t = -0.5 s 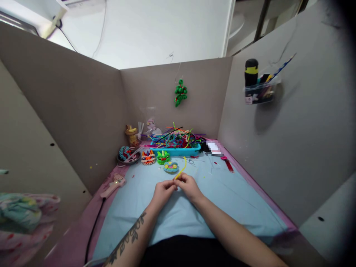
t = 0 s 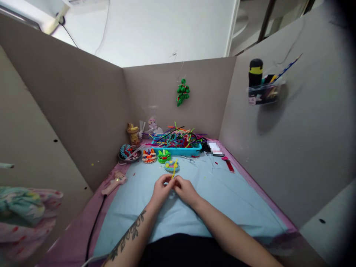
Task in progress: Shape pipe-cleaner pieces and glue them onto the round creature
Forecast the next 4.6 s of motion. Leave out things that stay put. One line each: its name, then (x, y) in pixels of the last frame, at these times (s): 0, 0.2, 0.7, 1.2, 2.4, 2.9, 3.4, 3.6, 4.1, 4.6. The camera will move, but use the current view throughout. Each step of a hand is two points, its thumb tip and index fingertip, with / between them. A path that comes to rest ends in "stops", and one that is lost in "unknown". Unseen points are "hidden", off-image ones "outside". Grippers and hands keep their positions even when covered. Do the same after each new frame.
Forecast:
yellow pipe cleaner: (174, 173) (167, 174) (166, 176) (167, 178) (175, 178) (175, 179) (174, 180) (175, 180) (175, 181) (175, 184)
right hand: (174, 185)/(173, 184) (174, 183)/(173, 182) (176, 177)/(176, 180) (175, 186)/(174, 188) (177, 180)/(175, 182) stops

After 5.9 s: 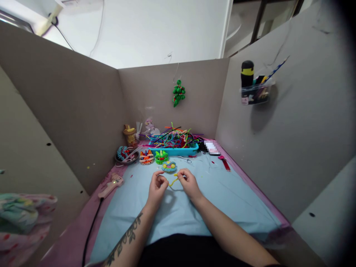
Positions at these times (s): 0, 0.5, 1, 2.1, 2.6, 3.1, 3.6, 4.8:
yellow pipe cleaner: (172, 183) (171, 183) (172, 183) (172, 180) (170, 179) (169, 176) (165, 177) (165, 178)
left hand: (167, 181)/(163, 173) (167, 178)/(167, 177) (169, 180)/(169, 179) (169, 179)/(170, 182) (172, 180)/(172, 185) (178, 186)/(179, 180) (172, 178)/(173, 181) (171, 179)/(171, 185)
right hand: (179, 174)/(179, 178) (175, 178)/(176, 182) (176, 178)/(176, 182) (175, 179)/(174, 180) (173, 178)/(174, 181) (178, 171)/(178, 175) (174, 176)/(174, 179) (174, 180)/(171, 180)

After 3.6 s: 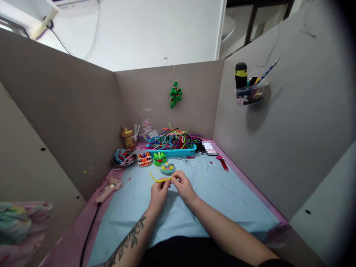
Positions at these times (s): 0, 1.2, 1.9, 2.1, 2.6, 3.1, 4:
yellow pipe cleaner: (164, 179) (164, 180) (165, 179) (165, 179) (165, 179) (165, 180) (172, 186)
left hand: (171, 180)/(172, 183) (170, 181)/(170, 187) (168, 181)/(168, 185) (168, 180)/(167, 184) (168, 181)/(168, 184) (170, 183)/(168, 191) (174, 191)/(173, 198)
right hand: (172, 178)/(173, 181) (173, 182)/(170, 182) (172, 180)/(173, 185) (172, 180)/(173, 184) (173, 179)/(174, 183) (171, 183)/(172, 187) (173, 187)/(170, 187)

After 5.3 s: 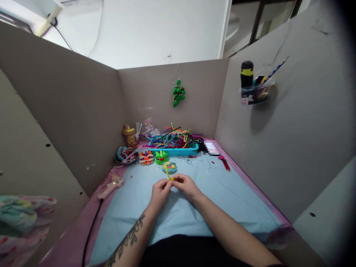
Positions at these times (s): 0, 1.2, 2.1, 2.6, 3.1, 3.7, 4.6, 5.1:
right hand: (171, 182)/(172, 180) (171, 182)/(171, 183) (172, 182)/(175, 187) (175, 185)/(175, 189) (173, 180)/(173, 182) (173, 182)/(173, 185) (173, 181)/(174, 181) (174, 180)/(175, 181)

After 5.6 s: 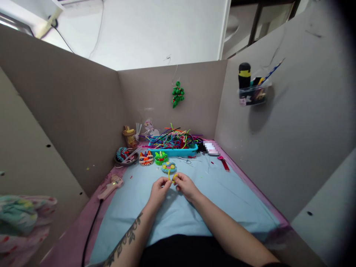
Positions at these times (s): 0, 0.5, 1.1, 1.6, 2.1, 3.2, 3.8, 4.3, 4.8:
right hand: (173, 177)/(174, 181) (173, 183)/(174, 186) (173, 186)/(172, 189) (170, 183)/(172, 186) (170, 184)/(175, 187) (172, 178)/(174, 182) (172, 181)/(173, 184) (171, 182)/(171, 184) (172, 183)/(173, 187)

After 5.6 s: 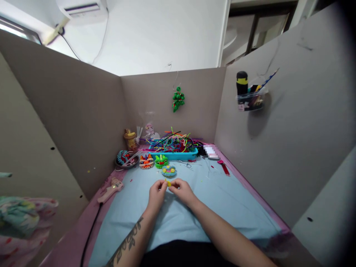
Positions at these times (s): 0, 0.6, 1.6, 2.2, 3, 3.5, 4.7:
left hand: (167, 182)/(168, 186) (169, 185)/(170, 188) (170, 185)/(170, 186) (173, 188)/(174, 185) (169, 185)/(170, 185) stops

